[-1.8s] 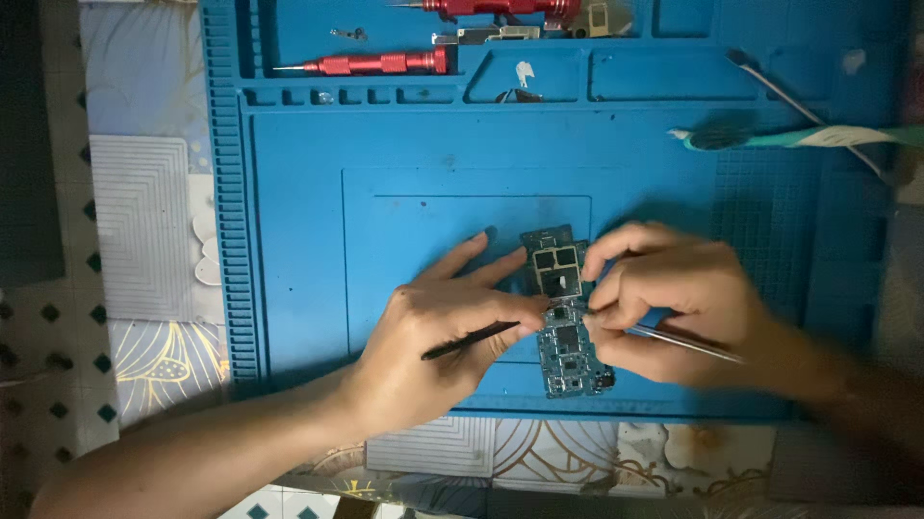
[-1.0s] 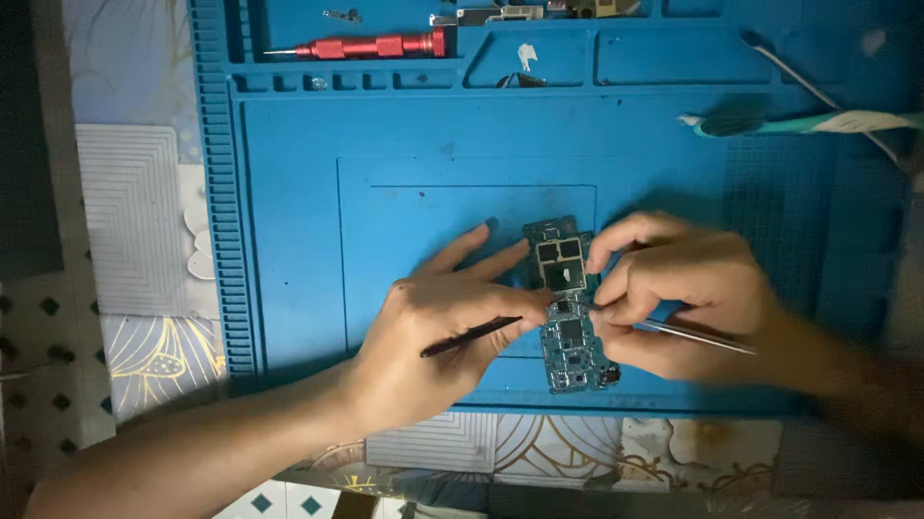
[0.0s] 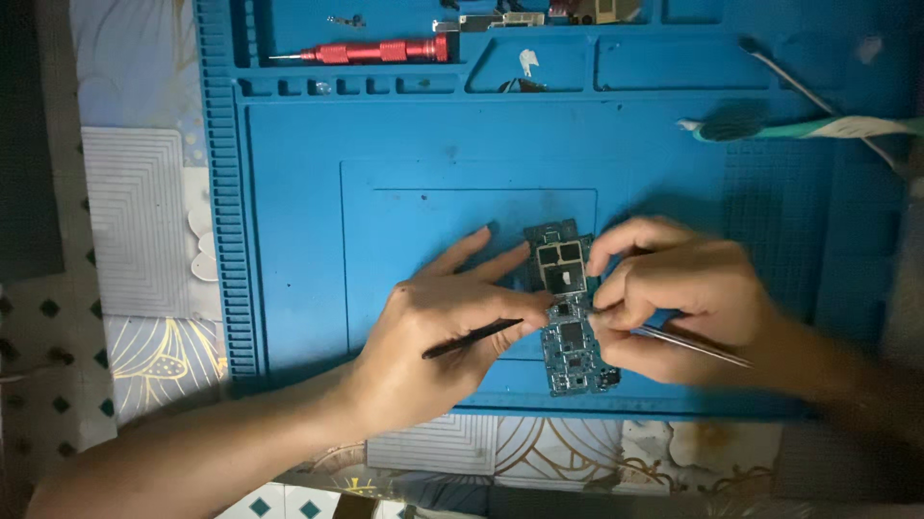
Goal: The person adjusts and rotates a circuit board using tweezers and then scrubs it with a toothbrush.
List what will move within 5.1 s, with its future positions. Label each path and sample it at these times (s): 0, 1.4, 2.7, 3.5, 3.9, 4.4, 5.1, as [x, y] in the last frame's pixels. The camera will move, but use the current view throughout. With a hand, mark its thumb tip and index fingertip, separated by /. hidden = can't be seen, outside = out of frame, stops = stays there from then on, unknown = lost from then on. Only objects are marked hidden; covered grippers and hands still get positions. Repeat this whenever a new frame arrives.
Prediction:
black tweezers: [482, 333] [483, 333] [451, 200] [472, 252] [478, 314] [467, 322] [472, 330]
silver perforated tweezers: [670, 337] [676, 331] [736, 296] [727, 312] [706, 322] [689, 311] [681, 321]
left hand: [529, 329]/[544, 317] [532, 330]/[547, 323] [513, 188]/[509, 191] [535, 265]/[526, 250] [546, 347]/[532, 329] [534, 324]/[547, 310] [524, 308]/[543, 319]
right hand: [586, 318]/[626, 332] [588, 325]/[625, 331] [668, 217]/[638, 212] [626, 248]/[617, 231] [594, 287]/[616, 285] [588, 329]/[625, 321] [610, 353]/[623, 337]

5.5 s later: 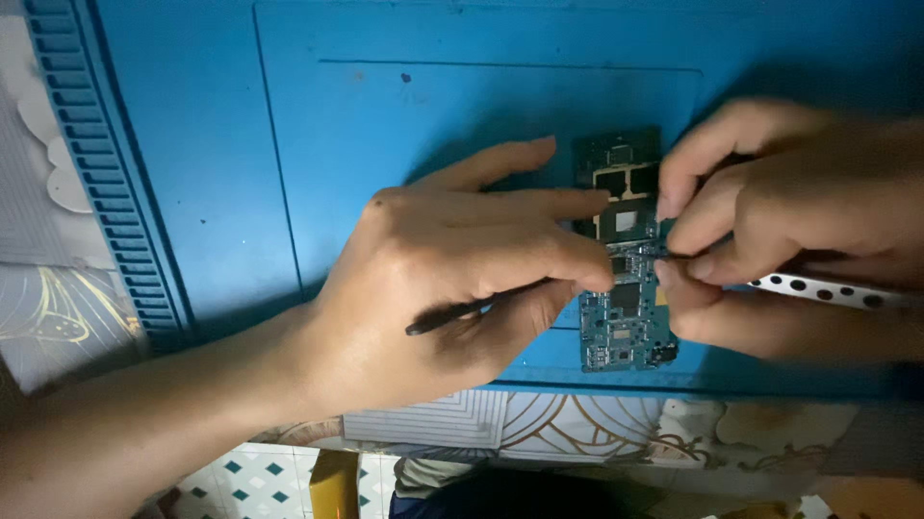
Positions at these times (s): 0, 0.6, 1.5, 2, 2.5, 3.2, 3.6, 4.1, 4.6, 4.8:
black tweezers: [489, 301] [490, 297] [491, 295] [492, 294] [504, 283] [502, 282] [503, 282] [502, 289] stops
silver perforated tweezers: [801, 287] [802, 293] [802, 292] [803, 290] [854, 302] [877, 313] [886, 315] [901, 283] [884, 298] [888, 301]
left hand: [575, 264]/[603, 292] [579, 270]/[600, 287] [582, 271]/[600, 289] [581, 270]/[599, 288] [589, 282]/[611, 292] [581, 285]/[603, 299] [587, 286]/[607, 296] [607, 296]/[614, 296] stops
right hand: [664, 304]/[700, 288] [668, 317]/[695, 298] [665, 312]/[709, 293] [657, 307]/[711, 292] [639, 263]/[736, 291] [628, 285]/[729, 297] [642, 274]/[738, 299] [651, 269]/[740, 286] [643, 276]/[730, 289] [640, 285]/[726, 292]

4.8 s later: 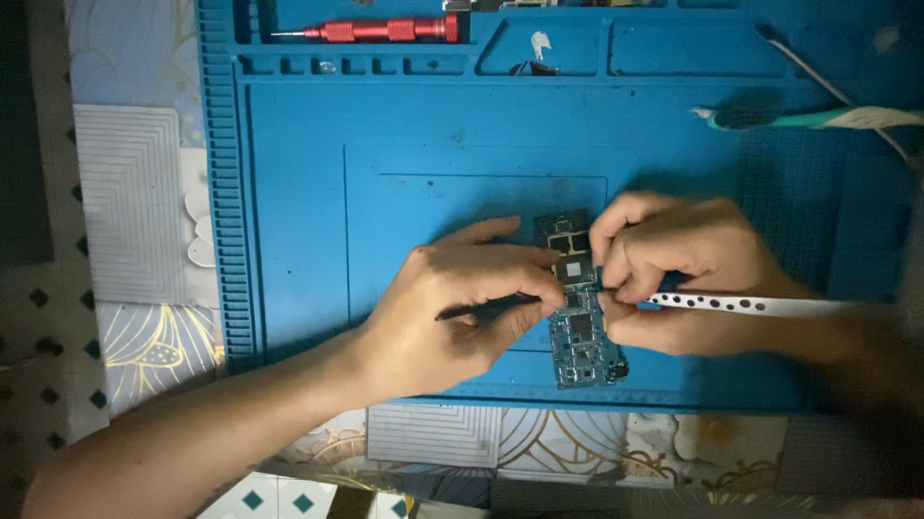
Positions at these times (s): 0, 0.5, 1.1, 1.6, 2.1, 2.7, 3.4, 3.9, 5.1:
black tweezers: [492, 304] [494, 303] [496, 302] [493, 301] [449, 258] [476, 165] [507, 229] [513, 217] [453, 168]
silver perforated tweezers: [729, 304] [740, 306] [740, 310] [738, 309] [707, 242] [717, 251] [737, 262] [735, 250] [661, 339]
left hand: [557, 307]/[558, 308] [557, 307]/[559, 309] [559, 310]/[557, 311] [555, 310]/[556, 309] [528, 250]/[532, 244] [537, 143]/[551, 129] [573, 213]/[587, 199] [594, 232]/[583, 221] [532, 173]/[524, 162]
right hand: [586, 308]/[637, 306] [580, 302]/[642, 307] [588, 304]/[643, 311] [587, 304]/[643, 311] [612, 196]/[610, 171] [660, 178]/[635, 153] [657, 183]/[634, 160] [664, 195]/[651, 188] [614, 376]/[548, 339]

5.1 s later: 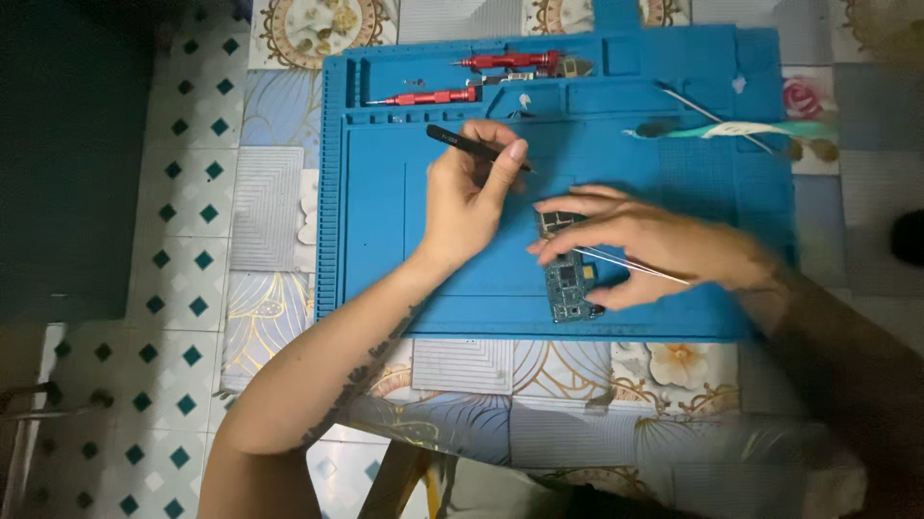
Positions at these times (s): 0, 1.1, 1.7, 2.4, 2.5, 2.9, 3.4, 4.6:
green phone circuit board: [567, 262] [542, 230] [542, 219] [556, 254] [554, 259] [555, 259] stops
black tweezers: [476, 148] [483, 148] [471, 140] [499, 201] [503, 202] [506, 199] [501, 199] [505, 247]
silver perforated tweezers: [618, 259] [613, 240] [596, 225] [629, 326] [631, 341] [645, 322] [695, 217] [677, 246]
left hand: [521, 146]/[517, 145] [527, 148]/[522, 143] [517, 133]/[512, 130] [523, 231]/[519, 227] [533, 236]/[529, 232] [552, 223]/[542, 224] [545, 212]/[548, 214] [545, 252]/[552, 247]
right hand: [592, 296]/[542, 266] [555, 260]/[572, 205] [545, 263]/[550, 192] [576, 317]/[584, 302] [565, 341]/[578, 324] [570, 336]/[594, 310] [640, 185]/[606, 202] [587, 254]/[614, 252]

